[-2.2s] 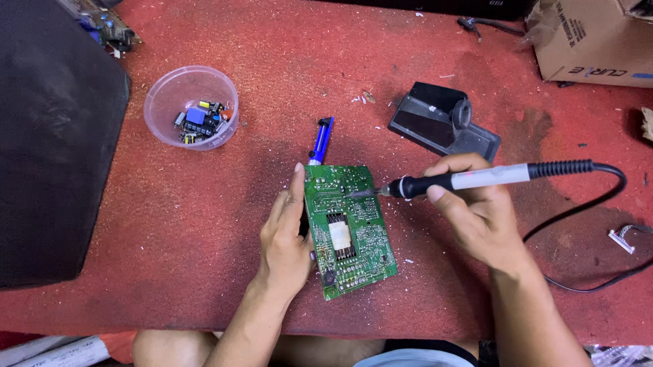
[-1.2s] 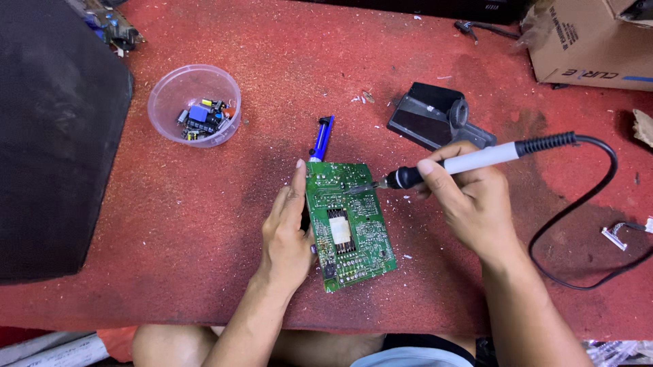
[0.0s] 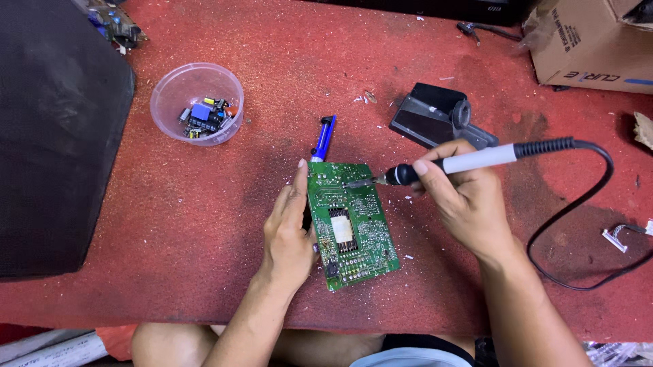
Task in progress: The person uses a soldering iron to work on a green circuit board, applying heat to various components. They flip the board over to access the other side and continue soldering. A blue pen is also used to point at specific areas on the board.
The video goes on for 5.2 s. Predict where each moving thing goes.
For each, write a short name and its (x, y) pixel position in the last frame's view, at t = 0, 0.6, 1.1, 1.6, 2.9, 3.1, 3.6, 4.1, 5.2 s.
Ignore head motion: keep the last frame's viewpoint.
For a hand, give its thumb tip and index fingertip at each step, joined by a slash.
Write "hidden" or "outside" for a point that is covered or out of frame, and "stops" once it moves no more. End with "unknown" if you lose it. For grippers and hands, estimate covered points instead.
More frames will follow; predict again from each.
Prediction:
green and brown circuit board: (352, 224) (352, 225) (351, 225) (352, 225) (415, 183) (414, 184) (412, 184) (411, 185) (404, 187)
white and black soldering iron: (457, 164) (465, 188) (463, 188) (478, 202) (484, 220) (483, 221) (479, 224) (477, 225) (471, 229)
left hand: (313, 211)/(301, 162) (311, 211)/(302, 163) (310, 214)/(302, 163) (316, 214)/(300, 166) (365, 186)/(342, 145) (365, 185)/(342, 146) (365, 185)/(345, 148) (364, 185)/(344, 151) (360, 182)/(348, 164)
right hand: (423, 162)/(423, 163) (424, 188)/(423, 176) (420, 188)/(419, 176) (447, 196)/(434, 183) (464, 201)/(487, 194) (463, 202)/(486, 195) (460, 205)/(484, 198) (457, 209)/(482, 199) (453, 214)/(477, 204)

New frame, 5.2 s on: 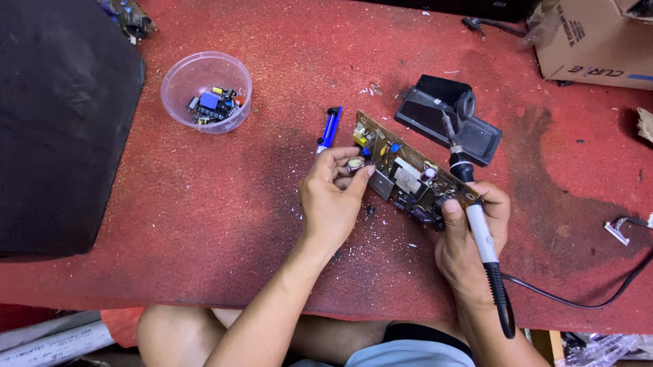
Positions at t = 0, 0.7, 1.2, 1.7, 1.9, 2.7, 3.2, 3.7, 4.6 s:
green and brown circuit board: (410, 173) (395, 185) (399, 181) (380, 191) (356, 207) (368, 200) (361, 204) stops
white and black soldering iron: (475, 215) (457, 231) (465, 225) (450, 237) (411, 262) (416, 239) (442, 250) (468, 161) (447, 164)
small cream-topped electronic component: (355, 163) (346, 172) (349, 171) (338, 176) (306, 190) (291, 199) (214, 95) (220, 104) (220, 104)
left hand: (366, 169)/(355, 151) (361, 177)/(338, 162) (361, 178)/(348, 163) (351, 183)/(342, 170) (322, 195)/(314, 183) (297, 213)/(303, 194) (216, 98)/(208, 88) (332, 239)/(277, 153) (325, 237)/(292, 160)
right hand: (458, 201)/(481, 191) (432, 216)/(455, 208) (442, 212)/(468, 202) (415, 229)/(439, 217) (389, 255)/(389, 239) (406, 232)/(396, 217) (419, 243)/(414, 222) (441, 146)/(434, 154) (420, 152)/(416, 165)

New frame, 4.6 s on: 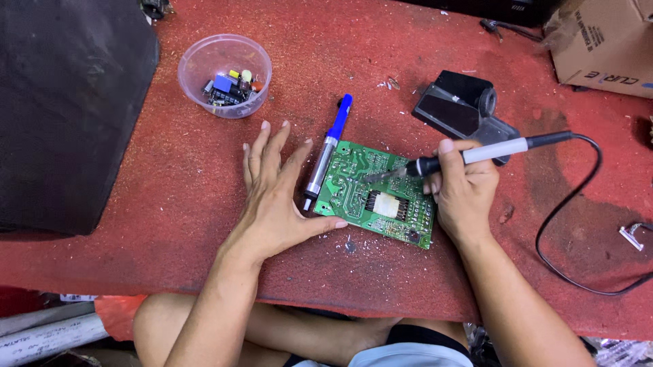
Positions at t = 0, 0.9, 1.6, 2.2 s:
white and black soldering iron: (473, 155) (473, 160) (464, 178) (460, 178)
blue and silver pen-shaped desoldering pump: (326, 152) (319, 145) (264, 120) (288, 152)
left hand: (343, 226)/(313, 145) (335, 138)/(328, 125) (261, 97)/(280, 96) (297, 130)/(305, 144)
right hand: (446, 141)/(440, 156) (449, 145)/(439, 151) (436, 159)/(437, 146) (442, 162)/(446, 146)

